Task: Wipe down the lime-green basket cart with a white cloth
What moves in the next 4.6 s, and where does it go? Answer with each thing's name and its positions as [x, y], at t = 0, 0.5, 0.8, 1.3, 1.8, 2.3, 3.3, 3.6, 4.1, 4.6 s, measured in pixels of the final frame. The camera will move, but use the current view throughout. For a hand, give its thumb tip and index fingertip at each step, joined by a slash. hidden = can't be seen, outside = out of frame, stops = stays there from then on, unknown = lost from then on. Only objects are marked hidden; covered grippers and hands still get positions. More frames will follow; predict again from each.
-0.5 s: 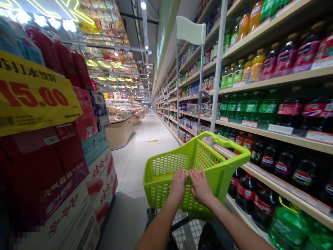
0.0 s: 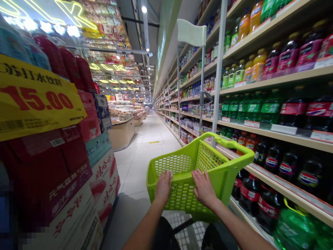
lime-green basket cart: [193, 178] [192, 178] [189, 176] [185, 170] [188, 171] [186, 170] stops
white cloth: [171, 176] [154, 182] [158, 183] [171, 185] [182, 181] [196, 182] [188, 181] [168, 180] [168, 180] [174, 181]
left hand: [170, 178]/[172, 173] [152, 183]/[155, 176] [156, 185]/[160, 179] [167, 190]/[171, 181] [184, 188]/[188, 180] [191, 189]/[194, 180] [183, 188]/[187, 179] [168, 185]/[172, 175] [167, 184]/[171, 176] [169, 186]/[173, 176]
right hand: [196, 188]/[191, 172] [197, 188]/[191, 172] [196, 188]/[191, 170] [193, 187]/[188, 169] [201, 191]/[197, 180] [207, 202]/[200, 183] [205, 195]/[198, 178] [207, 198]/[199, 180] stops

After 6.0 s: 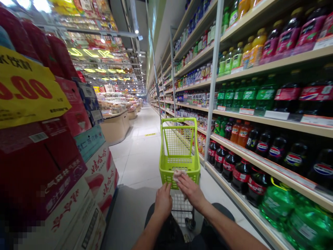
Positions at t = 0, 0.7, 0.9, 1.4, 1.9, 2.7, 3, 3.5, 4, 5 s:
white cloth: [179, 174] [195, 178] [198, 182] [188, 189] [172, 192] [174, 174] [185, 168] [186, 170] [179, 171] [199, 168]
left hand: [168, 198]/[171, 184] [179, 198]/[183, 182] [181, 199]/[187, 183] [171, 196]/[175, 178] [157, 197]/[158, 179] [162, 186]/[163, 170] [166, 185]/[168, 169] [167, 187]/[170, 170] [171, 188]/[172, 171] [173, 190]/[174, 172]
right hand: [182, 190]/[176, 186] [201, 191]/[194, 184] [204, 191]/[196, 183] [193, 194]/[185, 188] [171, 195]/[166, 191] [174, 179]/[168, 174] [191, 175]/[185, 170] [184, 182]/[181, 171] [185, 177]/[179, 172] [202, 175]/[193, 168]

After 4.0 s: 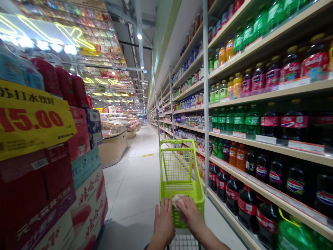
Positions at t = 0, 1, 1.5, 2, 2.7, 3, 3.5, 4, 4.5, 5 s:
white cloth: [177, 201] [199, 196] [200, 196] [200, 198] [183, 200] [188, 196] [198, 199] [187, 199] [184, 198] [196, 196]
left hand: [169, 223]/[170, 200] [171, 226]/[173, 201] [175, 231]/[174, 202] [177, 229]/[175, 201] [169, 226]/[169, 199] [169, 224]/[168, 199] [178, 229]/[179, 202] [178, 224]/[178, 200] stops
right hand: [184, 208]/[178, 201] [203, 205]/[192, 197] [202, 208]/[193, 196] [203, 209]/[193, 196] [193, 211]/[183, 199] [194, 209]/[185, 195] [204, 212]/[194, 196] [197, 211]/[186, 198] [196, 210]/[187, 197] [203, 208]/[193, 197]

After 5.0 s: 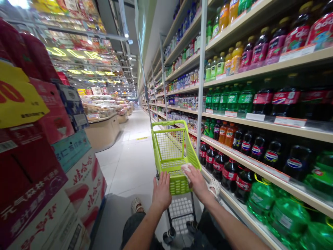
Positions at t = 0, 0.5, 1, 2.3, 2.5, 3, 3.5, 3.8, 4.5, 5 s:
lime-green basket cart: [175, 160] [175, 160] [175, 160] [173, 160] [173, 160] [172, 160] [163, 163] [158, 163] [151, 173] [150, 170]
white cloth: [186, 169] [190, 168] [189, 168] [190, 167] [189, 166] [194, 165] [192, 170] [184, 164] [185, 164] [194, 162]
left hand: [168, 193]/[168, 174] [165, 193]/[165, 174] [164, 190]/[164, 173] [167, 189]/[169, 173] [167, 187]/[169, 174] [184, 193]/[185, 175] [173, 184]/[176, 166] [167, 181]/[171, 163] [148, 179]/[151, 162] [149, 180]/[151, 163]
right hand: [192, 179]/[183, 170] [192, 179]/[183, 170] [190, 180]/[182, 171] [194, 178]/[188, 168] [189, 179]/[185, 169] [199, 173]/[190, 164] [198, 179]/[190, 170] [190, 175]/[181, 164] [188, 165]/[184, 158] [196, 166]/[193, 159]

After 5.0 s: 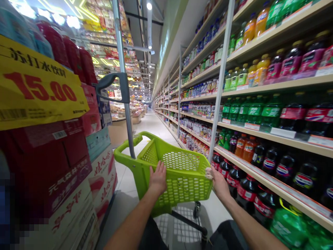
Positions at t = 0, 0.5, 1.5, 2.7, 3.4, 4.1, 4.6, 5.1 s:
white cloth: [209, 173] [192, 170] [151, 163] [191, 168] [211, 176] [190, 173] [186, 172] [186, 172]
left hand: [163, 184]/[166, 167] [161, 181]/[162, 164] [135, 173]/[135, 156] [165, 176]/[167, 163] [167, 184]/[169, 167] [168, 184]/[170, 167] [168, 184]/[170, 167] [165, 183]/[168, 167]
right hand: [212, 178]/[208, 169] [200, 178]/[192, 168] [154, 168]/[150, 159] [193, 174]/[187, 167] [212, 179]/[206, 171] [199, 178]/[191, 169] [196, 178]/[188, 169] [195, 179]/[187, 169]

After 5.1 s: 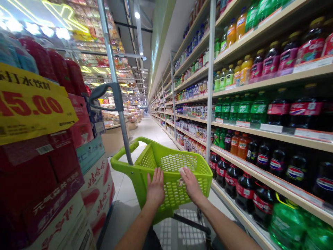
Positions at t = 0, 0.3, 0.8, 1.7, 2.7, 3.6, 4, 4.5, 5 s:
white cloth: [182, 175] [184, 172] [181, 174] [204, 174] [187, 199] [170, 202] [159, 198] [135, 191] [148, 179]
left hand: [161, 189]/[163, 171] [160, 188]/[162, 171] [157, 187]/[159, 170] [177, 199]/[180, 181] [165, 203]/[168, 186] [150, 208]/[152, 188] [140, 211]/[142, 190] [124, 214]/[125, 193] [131, 208]/[131, 188]
right hand: [192, 181]/[182, 171] [189, 179]/[182, 171] [186, 179]/[179, 170] [210, 187]/[203, 177] [191, 199]/[182, 191] [173, 201]/[165, 195] [162, 201]/[154, 195] [138, 197]/[132, 191] [151, 190]/[145, 183]

